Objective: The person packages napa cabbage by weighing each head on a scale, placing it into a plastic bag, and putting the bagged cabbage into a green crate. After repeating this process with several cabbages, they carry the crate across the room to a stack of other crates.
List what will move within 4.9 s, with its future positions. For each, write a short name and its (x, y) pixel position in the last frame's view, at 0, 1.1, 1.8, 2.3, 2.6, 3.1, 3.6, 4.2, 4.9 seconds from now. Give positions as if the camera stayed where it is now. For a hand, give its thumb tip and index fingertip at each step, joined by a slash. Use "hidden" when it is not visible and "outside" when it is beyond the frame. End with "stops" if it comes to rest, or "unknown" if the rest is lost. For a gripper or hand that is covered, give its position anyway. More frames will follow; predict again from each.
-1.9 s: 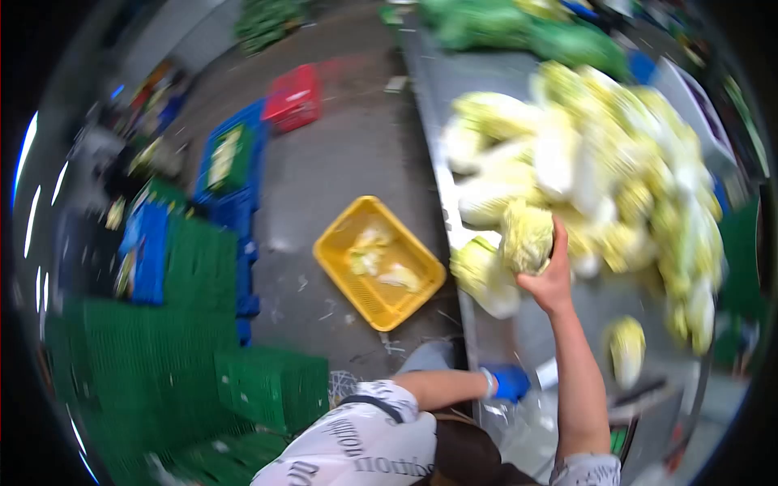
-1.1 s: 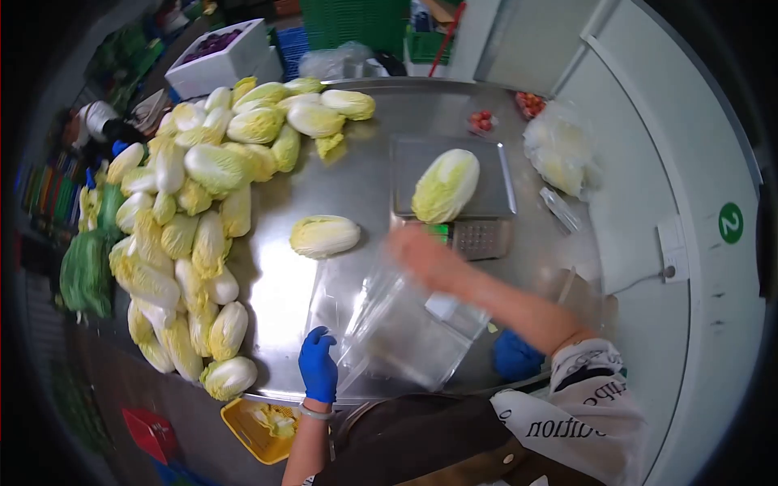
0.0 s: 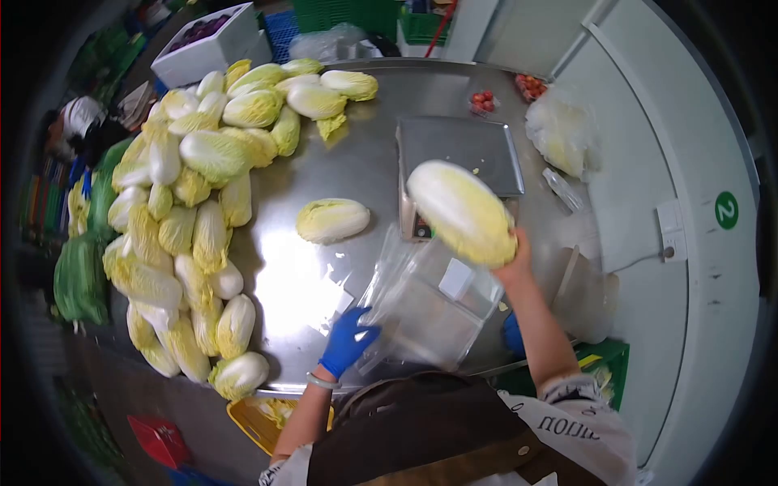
pale yellow napa cabbage: (462, 213) outside outside outside outside outside (453, 381) (449, 367) (412, 389)
clear plastic bag with label: (346, 304) (344, 325) (344, 325) (344, 325) (344, 325) (344, 325) (340, 325) (363, 314) (337, 337)
left hand: (369, 334)/(371, 316) outside/(287, 472) outside outside outside outside (359, 377)/(359, 371) (393, 339)/(393, 337) (363, 368)/(372, 347)
right hand: (508, 228)/(488, 217) (333, 485)/(303, 466) outside/(265, 484) outside (235, 484)/(232, 480) outside (483, 401)/(476, 373) (476, 379)/(467, 360) (436, 408)/(438, 380)

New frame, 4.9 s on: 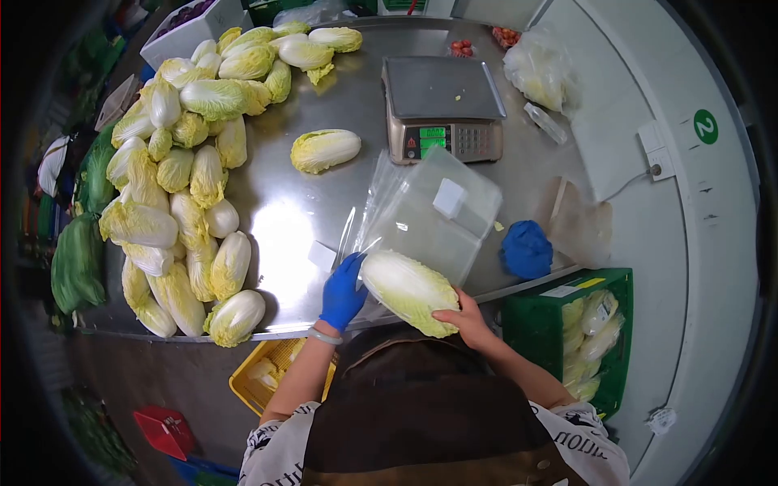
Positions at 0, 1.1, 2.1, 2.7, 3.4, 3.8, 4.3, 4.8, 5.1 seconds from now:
pale yellow napa cabbage: (410, 292) (361, 269) (394, 305) (388, 318) (388, 318) (388, 318) (385, 322) (424, 330) (506, 359)
clear plastic bag with label: (331, 258) (357, 255) (391, 307) (389, 331) (394, 340) (391, 336) (386, 321) (417, 328) (502, 360)
left hand: (358, 282)/(365, 255) (364, 316)/(387, 283) (363, 369)/(357, 341) (362, 380)/(354, 356) (340, 387)/(338, 369) (364, 381)/(371, 371) (355, 335)/(359, 337) (367, 312)/(368, 297) (475, 350)/(475, 322)
right hand: (438, 313)/(437, 287) (385, 307)/(397, 278) (416, 318)/(405, 306) (386, 391)/(381, 383) (481, 389)/(474, 379) (436, 360)/(430, 357) (429, 339)/(431, 339) (417, 341)/(427, 307) (554, 343)/(529, 327)

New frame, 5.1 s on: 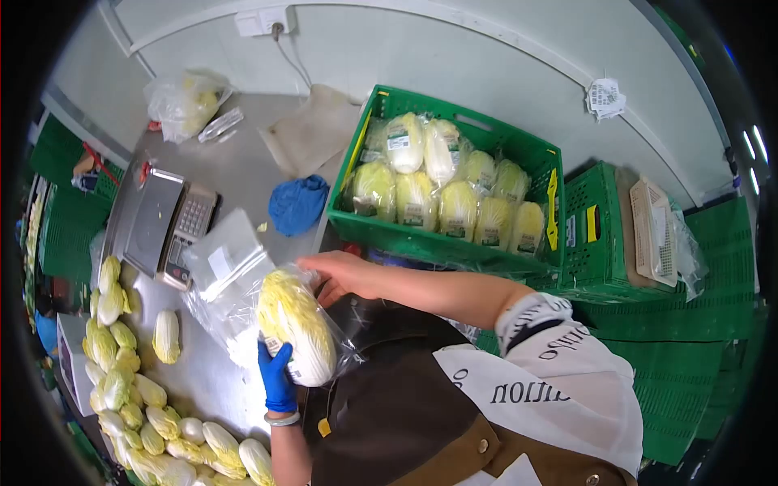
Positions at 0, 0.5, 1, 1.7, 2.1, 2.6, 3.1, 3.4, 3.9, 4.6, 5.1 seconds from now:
pale yellow napa cabbage: (297, 327) (487, 153) (451, 165) hidden hidden hidden hidden hidden hidden hidden hidden
green-leafed napa cabbage: (257, 462) (257, 462) (257, 462) (257, 462) (260, 465) (152, 372) (142, 250) (146, 244) (146, 244) (153, 319) (205, 353)
clear plastic bag with label: (300, 328) (487, 153) (451, 165) hidden hidden hidden hidden hidden hidden hidden hidden
clear plastic bag with label: (229, 265) (229, 265) (230, 282) (222, 374) (222, 384) (216, 390) (186, 390) (154, 403) (195, 380) (220, 380) (220, 380)
left hand: (285, 345)/(273, 324) (336, 271)/(329, 254) (247, 315)/(239, 307) (248, 381)/(246, 374) (259, 397)/(254, 382) (239, 399)/(228, 392) (188, 418)/(177, 405) (165, 429)/(157, 426) (206, 389)/(195, 382) (145, 357)/(135, 350) (185, 398)/(185, 397)
right hand: (299, 271)/(298, 276) (498, 175)/(493, 166) (428, 183)/(424, 167) (241, 416)/(232, 415) (269, 474)/(248, 485) (152, 391)/(124, 372) (129, 246)/(119, 259) (161, 185)/(158, 173) (136, 215)/(152, 199) (145, 315)/(139, 298) (205, 360)/(180, 344)

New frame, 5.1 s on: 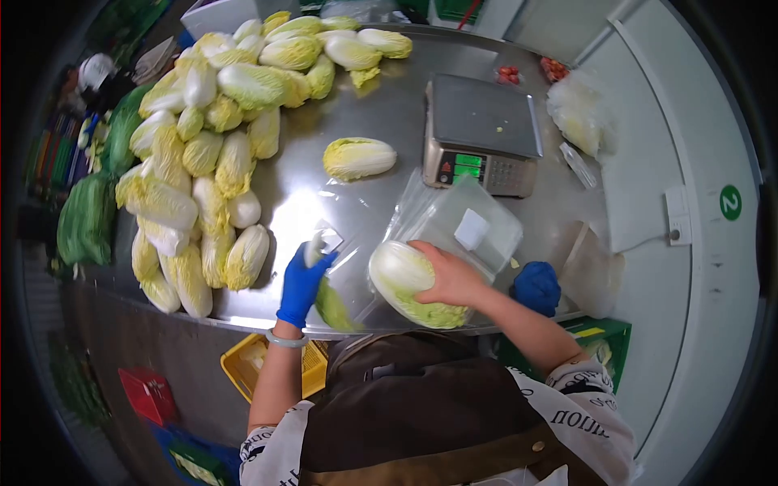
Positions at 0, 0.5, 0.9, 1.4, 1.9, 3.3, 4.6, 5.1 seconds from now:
green-leafed napa cabbage: (416, 284) (324, 321) (305, 337) (325, 327) (330, 333) (528, 339) (463, 272) (454, 274)
clear plastic bag with label: (331, 252) (331, 252) (331, 252) (331, 252) (331, 252) (457, 227) hidden hidden
green cabbage leaves: (328, 295) (324, 359) (313, 380) (264, 414) hidden hidden hidden hidden
left hand: (333, 256)/(327, 248) (286, 323)/(297, 305) (279, 360)/(280, 333) (254, 397)/(237, 379) (298, 360)/(286, 324) (446, 263)/(450, 253) (366, 193)/(364, 152) (374, 155)/(373, 141)
right hand: (418, 299)/(412, 245) (315, 321)/(311, 289) (295, 342)/(284, 313) (321, 302)/(312, 316) (333, 326)/(319, 318) (552, 349)/(531, 335) (493, 273)/(465, 267) (464, 277)/(461, 266)

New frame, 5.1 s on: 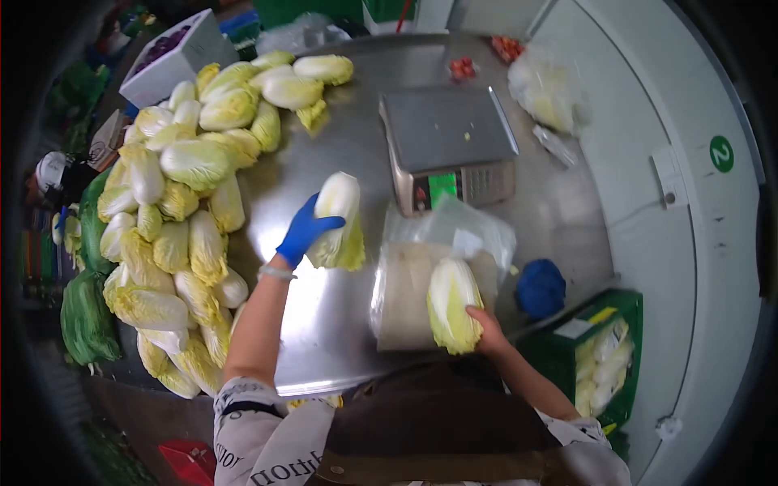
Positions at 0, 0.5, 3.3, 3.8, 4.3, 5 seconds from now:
green-leafed napa cabbage: (455, 305) (454, 296) hidden hidden hidden (497, 396)
small yellow napa cabbage: (337, 221) (423, 299) hidden hidden hidden hidden
translucent beige plastic sheet: (425, 295) (425, 295) hidden hidden (321, 371) (485, 385)
left hand: (340, 218)/(336, 197) (432, 302)/(407, 284) unknown
right hand: (466, 310)/(461, 294) (449, 308)/(474, 282) unknown

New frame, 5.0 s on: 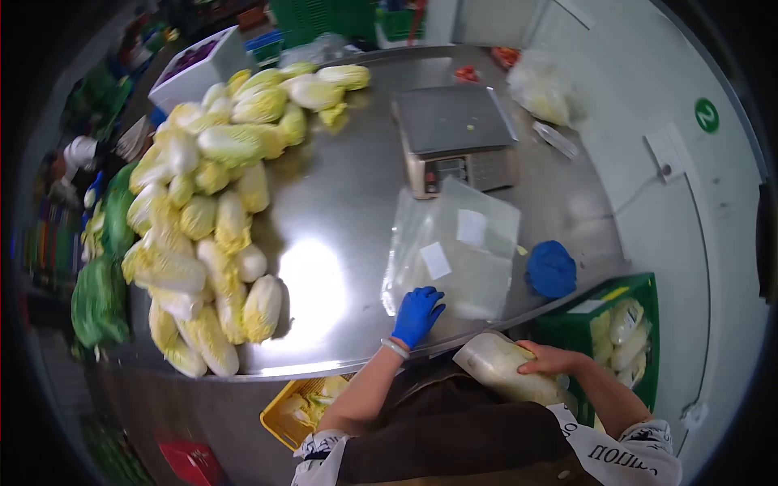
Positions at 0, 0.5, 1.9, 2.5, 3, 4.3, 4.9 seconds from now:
green-leafed napa cabbage: (517, 371) (540, 386) (537, 403) (538, 403) (515, 381) (480, 349) (410, 317)
clear plastic bag with label: (441, 277) (447, 269) (428, 268) (349, 255) (347, 257) (413, 274) (362, 279)
translucent beige plastic sheet: (503, 366) (531, 379) (527, 393) (530, 394) (504, 372) (462, 336) (391, 353)
left hand: (440, 305)/(440, 296) (420, 265)/(411, 247) (386, 241)/(388, 238) (312, 247)/(300, 246) (372, 300)/(367, 291) (498, 340)/(511, 317) (348, 340)/(371, 332)
right hand: (517, 372)/(514, 349) (543, 387)/(541, 365) (542, 397)/(541, 378) (542, 400)/(545, 375) (517, 378)/(509, 345) (471, 315)/(461, 305) (440, 300)/(437, 275)

